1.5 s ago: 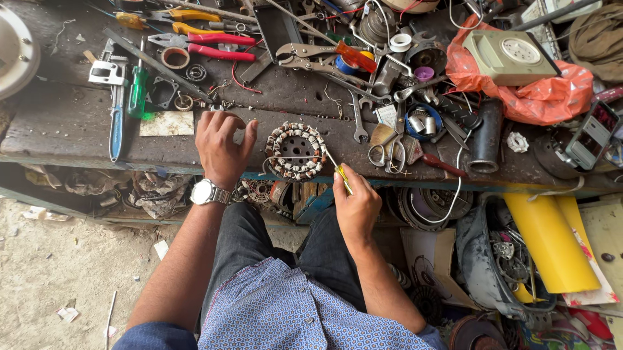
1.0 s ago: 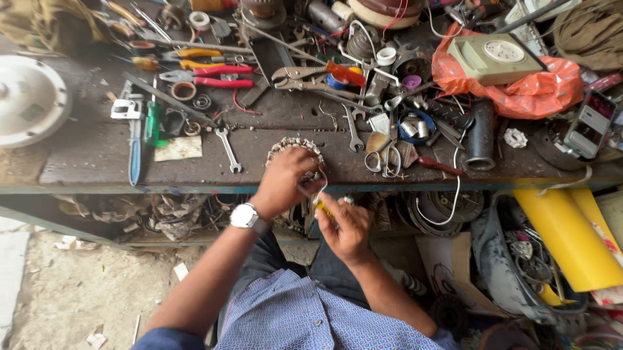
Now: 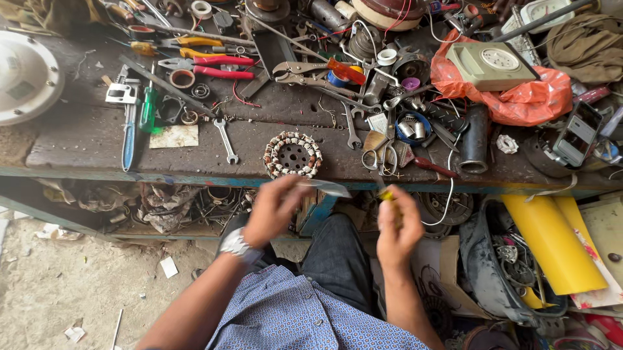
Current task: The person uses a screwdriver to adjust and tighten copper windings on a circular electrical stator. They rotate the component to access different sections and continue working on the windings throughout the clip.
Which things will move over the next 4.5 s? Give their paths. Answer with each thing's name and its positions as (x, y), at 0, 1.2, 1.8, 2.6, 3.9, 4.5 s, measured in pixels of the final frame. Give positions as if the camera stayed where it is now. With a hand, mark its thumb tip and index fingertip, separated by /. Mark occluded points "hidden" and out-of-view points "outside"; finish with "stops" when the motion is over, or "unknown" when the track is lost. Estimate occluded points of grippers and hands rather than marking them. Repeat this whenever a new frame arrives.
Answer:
small yellow-handled screwdriver: (386, 195) (353, 177) (340, 176) (342, 140) (339, 174) (337, 172)
left hand: (302, 189)/(306, 185) (233, 120)/(221, 119) (230, 121)/(220, 124) (231, 126)/(222, 129) stops
right hand: (385, 205)/(390, 191) (349, 176)/(352, 168) (338, 175)/(341, 167) (339, 148)/(341, 139) (338, 180)/(339, 167) (338, 183)/(336, 168)

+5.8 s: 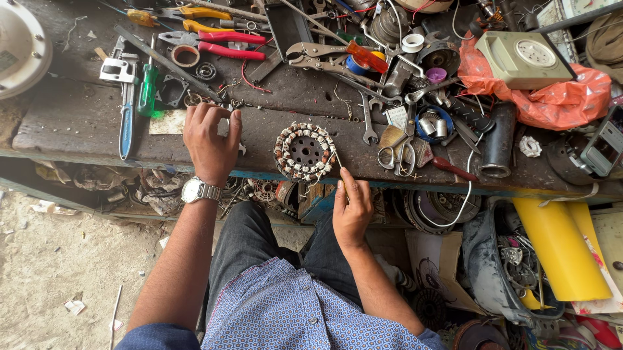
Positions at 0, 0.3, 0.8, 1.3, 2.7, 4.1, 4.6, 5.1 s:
circular wound stator: (305, 151) (305, 151) (313, 150) (309, 145) (307, 152) (309, 161) (313, 159) (315, 158)
small yellow-handled screwdriver: (343, 174) (350, 174) (397, 126) (399, 122) (393, 127) (355, 172) (350, 177) (359, 178)
left hand: (238, 110)/(228, 119) (237, 110)/(227, 118) (305, 147)/(299, 135) (348, 157)/(342, 151) (335, 160)/(335, 150) (314, 191)/(299, 125) (315, 195)/(303, 133) (317, 190)/(299, 140)
right hand: (340, 183)/(343, 170) (346, 184)/(351, 168) (392, 135)/(398, 121) (394, 133)/(400, 119) (393, 131)/(395, 122) (353, 176)/(354, 164) (347, 180)/(348, 167) (354, 181)/(358, 167)

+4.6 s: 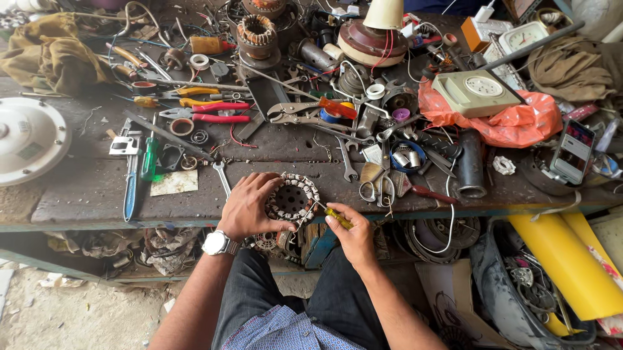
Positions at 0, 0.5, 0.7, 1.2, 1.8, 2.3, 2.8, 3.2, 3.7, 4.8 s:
left hand: (296, 232)/(281, 178) (299, 227)/(278, 184) (299, 226)/(278, 184) (298, 224)/(277, 184) (296, 226)/(274, 185) (296, 225)/(274, 187) (296, 225)/(274, 186) (296, 223)/(273, 185) (295, 236)/(277, 165) (297, 234)/(280, 182)

